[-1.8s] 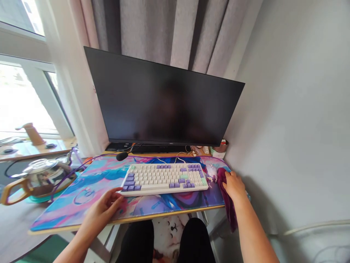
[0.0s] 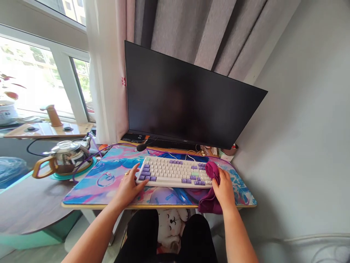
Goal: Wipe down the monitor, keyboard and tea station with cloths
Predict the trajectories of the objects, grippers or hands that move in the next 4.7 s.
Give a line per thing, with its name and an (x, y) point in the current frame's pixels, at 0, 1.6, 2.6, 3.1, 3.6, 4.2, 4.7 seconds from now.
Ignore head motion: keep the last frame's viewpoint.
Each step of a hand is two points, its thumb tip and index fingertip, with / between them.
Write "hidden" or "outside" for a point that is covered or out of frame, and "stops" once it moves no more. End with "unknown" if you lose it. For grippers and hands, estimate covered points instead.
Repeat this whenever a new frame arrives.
purple cloth: (211, 190) (209, 193) (160, 177) (143, 177) (186, 181) (209, 206) (184, 242)
left hand: (146, 178)/(141, 164) (147, 183)/(145, 165) (143, 186)/(140, 163) (142, 184)/(139, 162) (145, 184)/(140, 165) (146, 179)/(141, 165) (172, 216)/(166, 194)
right hand: (215, 177)/(216, 167) (215, 181)/(213, 170) (152, 170)/(152, 158) (144, 190)/(139, 176) (194, 188)/(185, 178) (213, 190)/(209, 180) (181, 209)/(171, 204)

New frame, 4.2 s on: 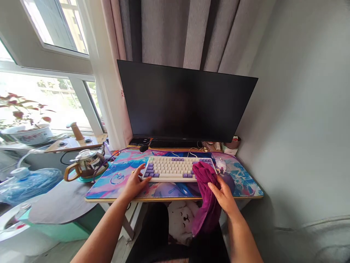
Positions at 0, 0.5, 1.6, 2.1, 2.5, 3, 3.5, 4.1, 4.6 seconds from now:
purple cloth: (207, 196) (181, 226) (145, 225) (165, 225) (167, 220) (166, 203) (159, 205) (159, 203) (162, 206)
left hand: (150, 175)/(146, 164) (170, 204)/(165, 187) (135, 199)/(129, 193) (159, 214)/(157, 206) (154, 211)/(156, 206) (148, 184)/(146, 175) (147, 184)/(146, 175) stops
right hand: (209, 181)/(206, 173) (177, 198)/(171, 196) (168, 226)/(170, 217) (182, 196)/(177, 195) (176, 190)/(174, 190) (160, 182)/(157, 180) (154, 180)/(150, 180) (148, 172)/(146, 172) (157, 170)/(155, 172)

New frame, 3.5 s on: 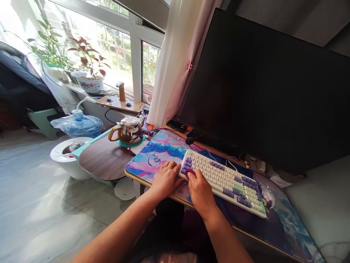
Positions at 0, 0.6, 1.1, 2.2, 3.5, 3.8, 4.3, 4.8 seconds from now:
purple cloth: (194, 212) (194, 210) (196, 214) (200, 205) (200, 204) (199, 204) (201, 206) (204, 206)
right hand: (192, 179)/(186, 176) (188, 167)/(184, 165) (198, 170)/(192, 168) (195, 155)/(192, 159) (199, 157)/(195, 157) (192, 159)/(193, 157) (196, 161)/(196, 158) (203, 162)/(200, 161)

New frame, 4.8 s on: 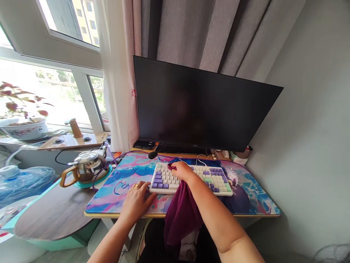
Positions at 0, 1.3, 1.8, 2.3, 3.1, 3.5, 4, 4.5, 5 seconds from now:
purple cloth: (182, 212) (210, 216) (221, 215) (222, 215) (214, 216) (216, 217) (221, 218) (225, 222) (226, 231)
right hand: (172, 171)/(170, 172) (208, 171)/(206, 174) (218, 169)/(219, 174) (215, 167)/(213, 163) (197, 169)/(196, 171) (204, 169)/(198, 170) (211, 169)/(208, 170) (216, 175)/(211, 177) (219, 185)/(212, 185)

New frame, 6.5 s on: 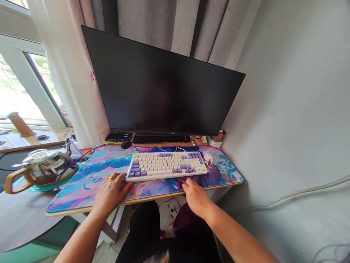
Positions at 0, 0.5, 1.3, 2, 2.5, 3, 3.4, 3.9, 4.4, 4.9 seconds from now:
purple cloth: (188, 215) (194, 211) (204, 207) (207, 198) (211, 191) (211, 187) (208, 188) (195, 188) (174, 194) (160, 200)
right hand: (187, 189)/(183, 191) (197, 179)/(192, 175) (214, 178)/(206, 168) (208, 162)/(200, 157) (203, 156)/(196, 150) (201, 152)/(200, 155) (196, 153)/(194, 155) (177, 155)/(175, 157) (149, 156)/(149, 158) (131, 161)/(132, 164)

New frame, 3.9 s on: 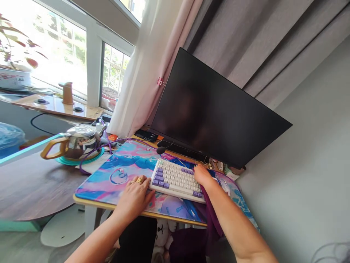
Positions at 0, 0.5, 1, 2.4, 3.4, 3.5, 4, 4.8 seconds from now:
purple cloth: (211, 219) (191, 218) (177, 221) (195, 239) (208, 233) (209, 233) (212, 238) (206, 246)
left hand: (152, 189)/(151, 181) (150, 190)/(151, 183) (149, 190)/(152, 185) (152, 185)/(149, 173) stops
right hand: (198, 173)/(194, 174) (174, 165)/(171, 167) (158, 165)/(156, 167) (202, 207)/(193, 199) unknown

